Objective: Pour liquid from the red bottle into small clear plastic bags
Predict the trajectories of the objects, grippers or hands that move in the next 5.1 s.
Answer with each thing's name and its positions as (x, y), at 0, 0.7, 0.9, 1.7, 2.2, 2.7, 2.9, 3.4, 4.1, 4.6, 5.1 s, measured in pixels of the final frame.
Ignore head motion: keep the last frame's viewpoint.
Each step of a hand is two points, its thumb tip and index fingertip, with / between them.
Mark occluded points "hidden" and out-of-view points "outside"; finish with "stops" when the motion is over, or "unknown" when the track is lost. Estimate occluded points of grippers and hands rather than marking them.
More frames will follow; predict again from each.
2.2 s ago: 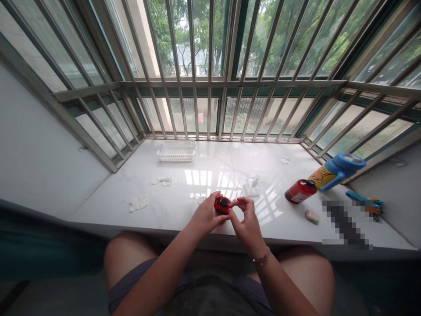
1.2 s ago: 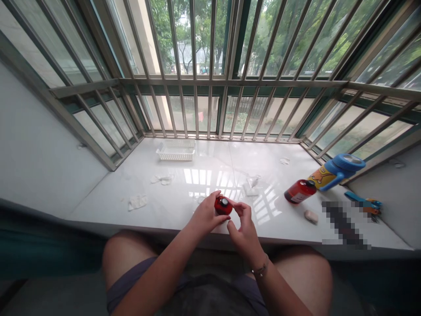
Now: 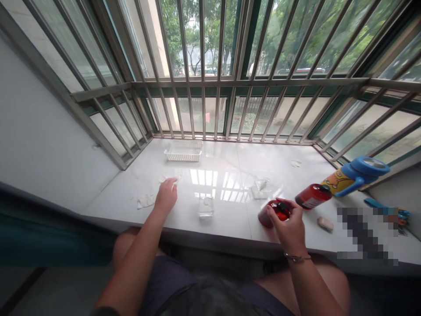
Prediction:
red bottle: (274, 213) (287, 213) stops
small clear square container: (207, 208) (207, 208) (207, 208) (208, 206) (207, 205) (206, 205) (206, 205) (216, 210) (220, 211) stops
small translucent cap: (174, 183) (175, 176) (192, 181) (206, 197) (206, 199) (205, 200) (205, 200) (217, 205) (221, 208) stops
left hand: (177, 187)/(179, 181) (181, 177)/(179, 175) (191, 183)/(192, 180) (207, 201)/(206, 197) (210, 210)/(205, 199) (209, 210)/(204, 200) (210, 210)/(206, 198) (220, 215)/(214, 194) (225, 217)/(218, 195) stops
right hand: (268, 207)/(283, 200) (282, 205)/(299, 201) (283, 205)/(299, 201) (282, 205)/(299, 201) (283, 205)/(299, 201) (283, 205)/(299, 201) (282, 206)/(303, 201) (230, 220)/(233, 203) (229, 226)/(233, 206) (229, 224)/(233, 208) (222, 210)/(231, 197)

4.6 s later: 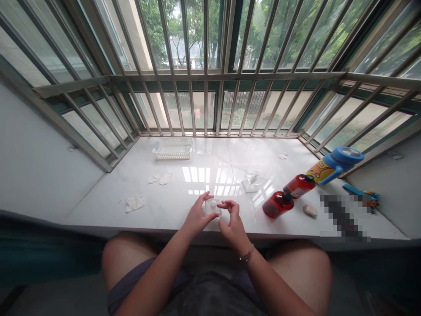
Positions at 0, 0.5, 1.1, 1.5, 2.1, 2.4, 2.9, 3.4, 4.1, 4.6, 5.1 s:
red bottle: (277, 205) (277, 205) (277, 205) (277, 205) (277, 205) (277, 205) (277, 205) (277, 205) (277, 205) (283, 192) (270, 171)
red bottle: (299, 186) (299, 186) (299, 186) (299, 186) (301, 183) (297, 183) (253, 170) (219, 191) stops
small clear square container: (212, 208) (212, 207) (223, 209) (253, 201) (256, 201) (256, 201) (256, 201) (252, 192) (246, 178) stops
small clear square container: (250, 184) (250, 184) (250, 184) (250, 184) (253, 180) (253, 179) (199, 171) (169, 199) (172, 197) (175, 197) (183, 196)
black bottle cap: (309, 178) (309, 178) (309, 178) (309, 178) (281, 168) (270, 164) (255, 159) (221, 183) stops
small translucent cap: (213, 205) (214, 203) (224, 205) (256, 197) (247, 172) stops
small translucent cap: (252, 179) (252, 179) (252, 179) (252, 179) (254, 176) (254, 176) (199, 167) (166, 194) (170, 193) (172, 192) (181, 190)
left hand: (217, 214)/(210, 192) (216, 213)/(210, 193) (225, 215)/(223, 200) (260, 211)/(254, 192) (251, 180)/(247, 173) (257, 187)/(255, 173) (205, 174)/(200, 166) (171, 200)/(165, 194) (173, 200)/(168, 193) (176, 200)/(173, 191) (182, 192)/(184, 187)
right hand: (221, 220)/(225, 204) (214, 207)/(222, 193) (222, 207)/(233, 201) (272, 198)/(278, 189) (303, 179)/(314, 173) (293, 176)/(303, 175) (250, 165)/(255, 161) (234, 197)/(234, 182) (253, 181)/(250, 169) (280, 181)/(290, 174) (226, 183)/(229, 168)

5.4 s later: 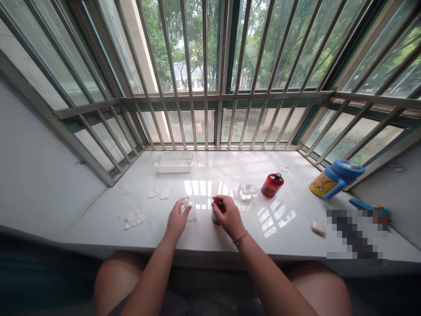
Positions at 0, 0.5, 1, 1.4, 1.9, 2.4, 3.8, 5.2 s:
red bottle: (218, 210) (232, 222) stops
black bottle cap: (220, 204) (237, 215) stops
right hand: (215, 205)/(214, 199) (231, 217)/(238, 211) (233, 216)/(233, 209) stops

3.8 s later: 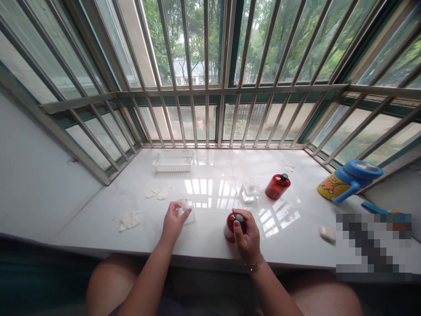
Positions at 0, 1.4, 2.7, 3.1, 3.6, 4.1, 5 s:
black bottle cap: (239, 218) (238, 218) (238, 218) (238, 219) (237, 218) (238, 221) (164, 211)
small translucent cap: (184, 206) (185, 204) (169, 194) (165, 189) (165, 191) stops
left hand: (190, 208)/(184, 204) (190, 207)/(186, 202) (172, 197)/(172, 188) (164, 192)/(165, 187) (168, 190)/(168, 185) (225, 217)/(240, 214) (169, 213)/(164, 206)

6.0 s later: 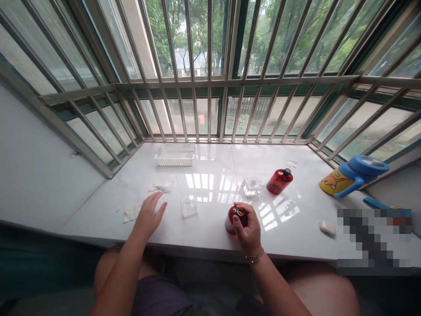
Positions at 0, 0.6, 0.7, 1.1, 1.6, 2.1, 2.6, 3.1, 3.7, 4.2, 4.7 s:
red bottle: (235, 219) (235, 222) (235, 222) (232, 220) (231, 220) (240, 216) (243, 217) (243, 215) (244, 214) stops
small clear square container: (189, 206) (195, 210) (197, 214) (201, 222) (200, 223) (209, 228) (213, 232) stops
left hand: (164, 204)/(164, 194) (200, 216)/(197, 199) (202, 219)/(199, 202) (207, 229)/(205, 210) (207, 234)/(197, 212) (216, 242)/(204, 210) (223, 248)/(211, 214) (223, 250)/(211, 215) stops
right hand: (236, 216)/(238, 208) (235, 231)/(242, 211) (233, 230)/(244, 211) (222, 227)/(235, 206) (224, 231)/(232, 207) (236, 221)/(243, 203) (243, 219)/(237, 206) (242, 218)/(234, 207) stops

